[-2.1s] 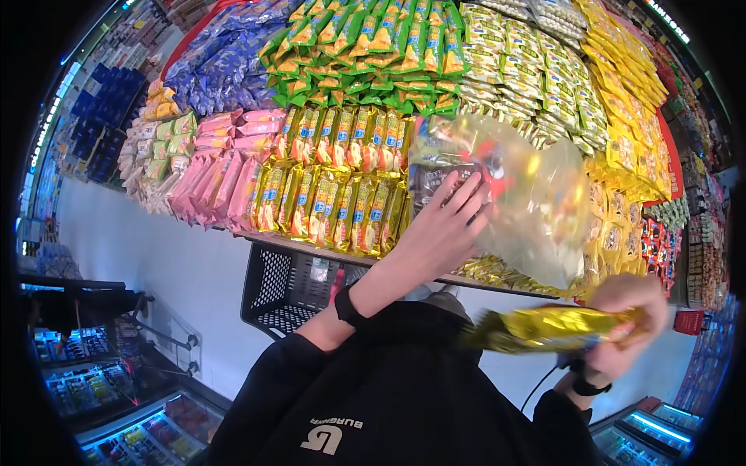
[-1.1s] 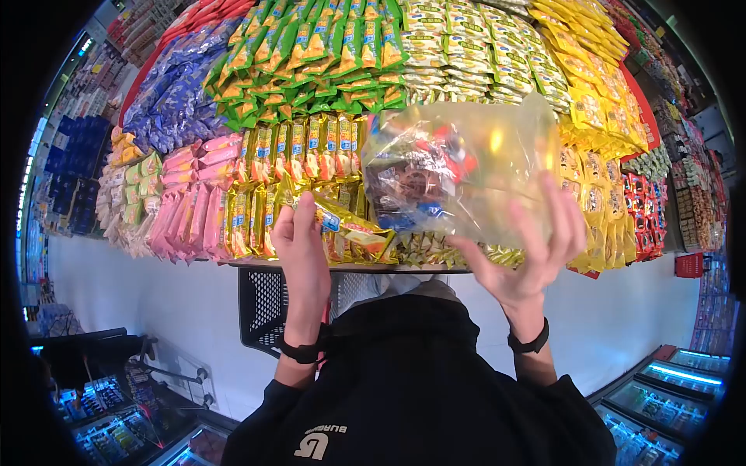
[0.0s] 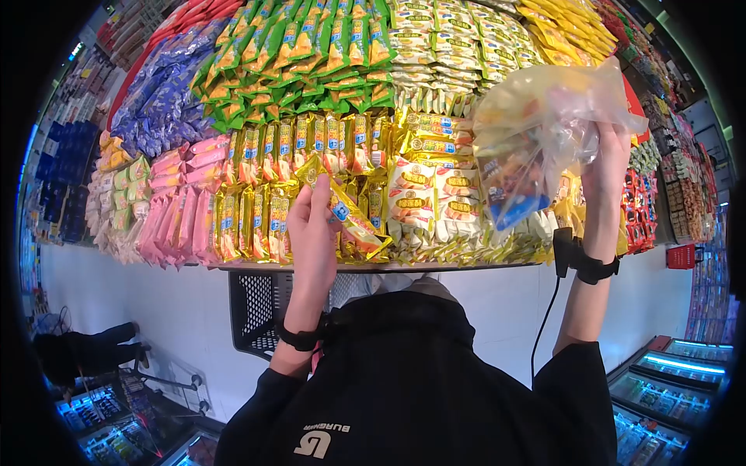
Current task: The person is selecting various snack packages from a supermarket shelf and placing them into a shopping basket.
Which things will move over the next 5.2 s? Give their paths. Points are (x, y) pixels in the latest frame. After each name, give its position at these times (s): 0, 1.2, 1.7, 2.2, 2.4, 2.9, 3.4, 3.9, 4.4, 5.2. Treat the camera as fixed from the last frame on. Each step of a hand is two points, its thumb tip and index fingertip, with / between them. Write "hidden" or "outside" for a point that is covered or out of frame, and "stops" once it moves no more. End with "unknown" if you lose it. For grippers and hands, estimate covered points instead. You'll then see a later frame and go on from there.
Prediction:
gold-wrapped snack bar: (344, 212) (410, 188) (422, 196) (429, 201) (429, 200) (427, 202) (424, 207) (417, 206) (411, 202) (456, 259)
clear plastic bag of snacks: (545, 137) (559, 151) stops
brown cookie packet: (513, 177) (528, 183) stops
left hand: (319, 177)/(331, 192) (392, 186)/(392, 188) (391, 194)/(380, 181) (405, 210)/(391, 190) (406, 214)/(390, 188) (403, 207)/(389, 182) (406, 203)/(400, 187) (400, 201)/(391, 185) (420, 212)/(407, 196) (428, 251)/(459, 242)
right hand: (593, 103)/(583, 87) (445, 195)/(445, 182) (451, 201)/(456, 183) (450, 216)/(458, 190) (452, 215)/(458, 192) (448, 217)/(452, 193) (448, 209)/(456, 195) (435, 226)/(448, 201) (426, 233)/(434, 219) (435, 232)/(430, 201)

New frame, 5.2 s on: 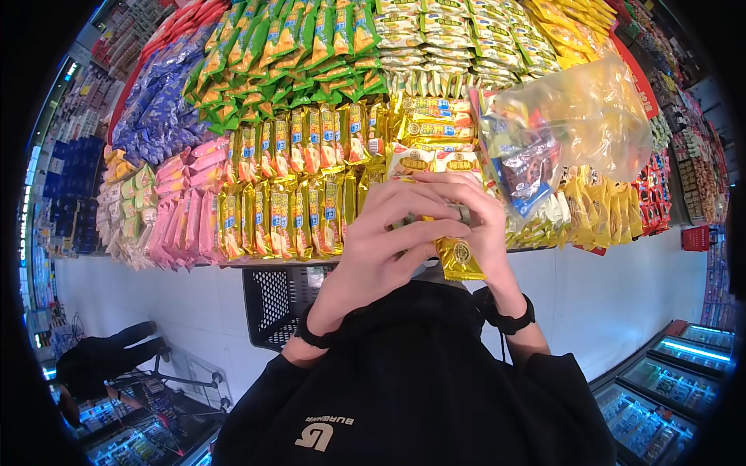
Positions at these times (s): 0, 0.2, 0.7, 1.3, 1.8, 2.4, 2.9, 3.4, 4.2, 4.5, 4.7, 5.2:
gold-wrapped snack bar: (455, 247) (444, 232) (416, 187) (401, 222) (394, 207) (395, 149) (375, 127) (374, 121) (379, 130) stops
left hand: (424, 240)/(454, 229) (426, 229)/(442, 207) (400, 196)/(379, 158) (397, 207)/(411, 180) (373, 198)/(396, 183) (387, 200)/(395, 164) (377, 171)/(380, 159) (374, 178)/(376, 150) (378, 186)/(377, 148) (442, 189)/(439, 150) (499, 185)/(498, 151) (513, 195)/(511, 167)
right hand: (433, 218)/(424, 187) (423, 225)/(419, 192) (439, 209)/(461, 175) (416, 237)/(410, 215) (408, 268)/(408, 231) (376, 123)/(389, 121) (368, 130)/(378, 123) (385, 139)/(380, 131) (414, 166)/(398, 134) (571, 150)/(571, 140) (668, 132)/(662, 126) (596, 143)/(583, 119)

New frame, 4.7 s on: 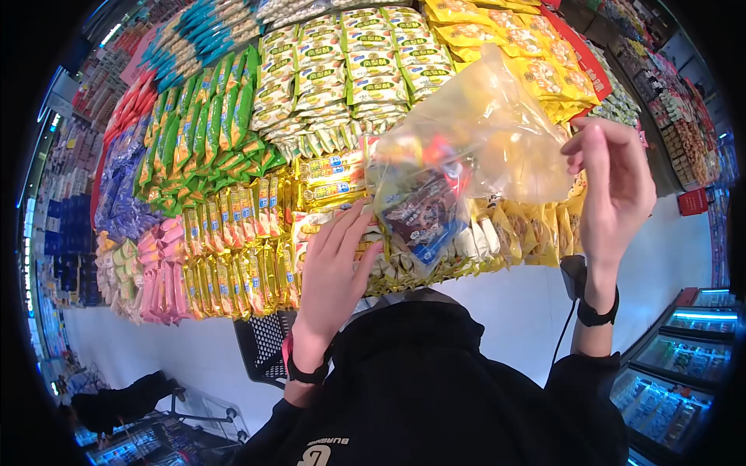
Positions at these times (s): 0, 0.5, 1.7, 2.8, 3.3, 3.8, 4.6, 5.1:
clear plastic bag of snacks: (464, 157) (459, 161) (479, 173) stops
brown cookie packet: (420, 210) (420, 210) (623, 104) (463, 224) (452, 212) (455, 222) (449, 204) (477, 229)
left hand: (374, 246)/(366, 213) (403, 247)/(394, 220) (513, 217)/(500, 168) (440, 232)/(446, 212) (443, 223)/(427, 192) (432, 223)/(414, 185) (462, 229)/(445, 193) (451, 241)/(470, 227)
right hand: (584, 133)/(576, 125) (494, 168)/(472, 143) (652, 115)/(647, 108) (475, 232)/(475, 210) (461, 239)/(466, 175) (475, 233)/(465, 209) (467, 229)/(466, 197) (472, 235)/(473, 211)

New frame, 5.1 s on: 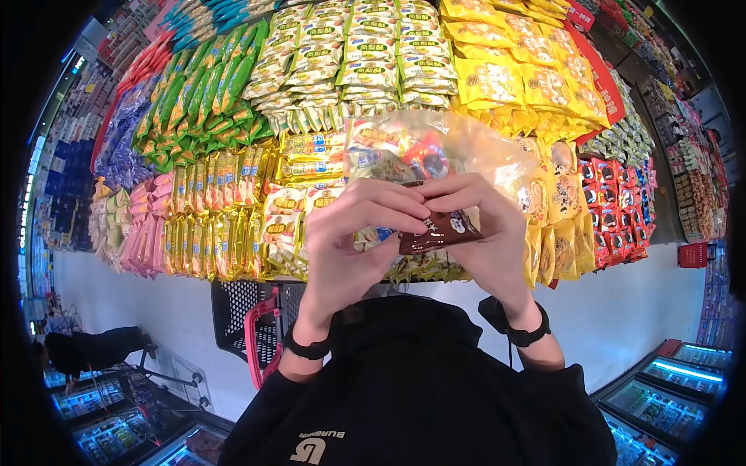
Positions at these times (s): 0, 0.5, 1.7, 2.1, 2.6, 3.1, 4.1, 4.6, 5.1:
brown cookie packet: (438, 227) (420, 212) (434, 216) (430, 207) (412, 204) (404, 197) (320, 320) (394, 338) (561, 328)
left hand: (404, 233)/(420, 220) (418, 223)/(393, 180) (405, 229)/(448, 214) (420, 216)/(411, 158) (411, 214)/(374, 154) (408, 220)/(361, 148) (300, 317)/(300, 303) (385, 362)/(376, 326) (552, 341)/(551, 306)
right hand: (429, 231)/(430, 204) (413, 237)/(439, 185) (424, 229)/(437, 180) (427, 235)/(430, 199) (429, 225)/(441, 181) (422, 248)/(455, 167) (337, 329)/(341, 312) (399, 355)/(406, 324) (567, 337)/(571, 322)

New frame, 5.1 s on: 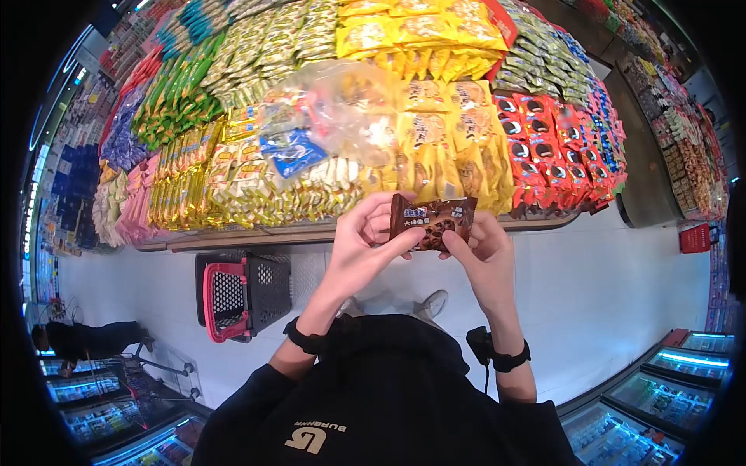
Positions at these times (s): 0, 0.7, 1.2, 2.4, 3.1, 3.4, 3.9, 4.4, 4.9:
brown cookie packet: (432, 223) (571, 196) (603, 139) (638, 82) (542, 16) (546, 17) (546, 18) (544, 16) (530, 15)
left hand: (418, 235)/(412, 196) (544, 208)/(554, 196) (587, 153)/(590, 142) (631, 97)/(619, 79) (552, 21)/(545, 14) (539, 15)/(536, 11) (531, 18)/(529, 13) (531, 10)/(528, 7) (514, 5)/(512, 4)
right hand: (446, 236)/(452, 220) (567, 210)/(572, 195) (602, 159)/(599, 141) (634, 94)/(632, 76) (542, 18)/(535, 11) (546, 17)/(538, 8) (555, 23)/(548, 15) (558, 16)/(555, 17) (541, 17)/(539, 21)

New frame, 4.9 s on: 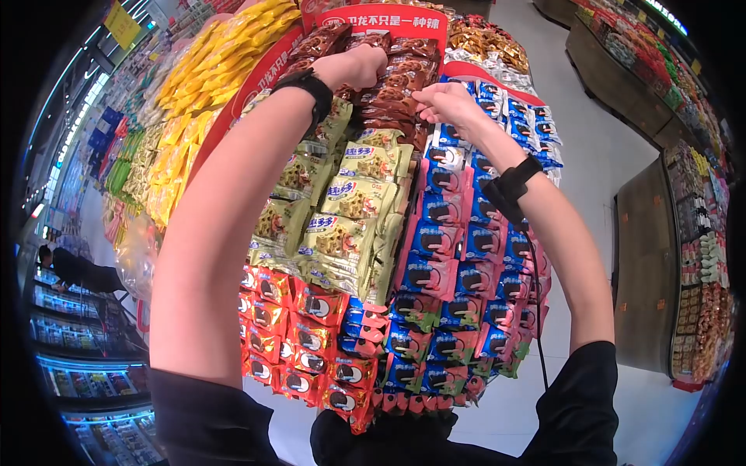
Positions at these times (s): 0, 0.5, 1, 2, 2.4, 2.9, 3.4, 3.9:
brown cookie packet: (394, 93) (396, 95) (388, 99) (394, 97) (399, 98) (391, 103) (389, 97) (274, 175)
left hand: (365, 80)/(377, 74) (369, 75)/(378, 67) (356, 96)/(356, 82) (366, 82)/(376, 79) (381, 98)/(387, 86) (383, 106)/(386, 95) (369, 109)/(378, 90) (231, 302)/(222, 288)
right hand: (412, 92)/(414, 101) (414, 90)/(417, 106) (411, 103)/(411, 122) (411, 91)/(413, 103) (416, 115)/(417, 102) (394, 110)/(404, 101) (396, 95)/(402, 84) (322, 241)/(328, 198)

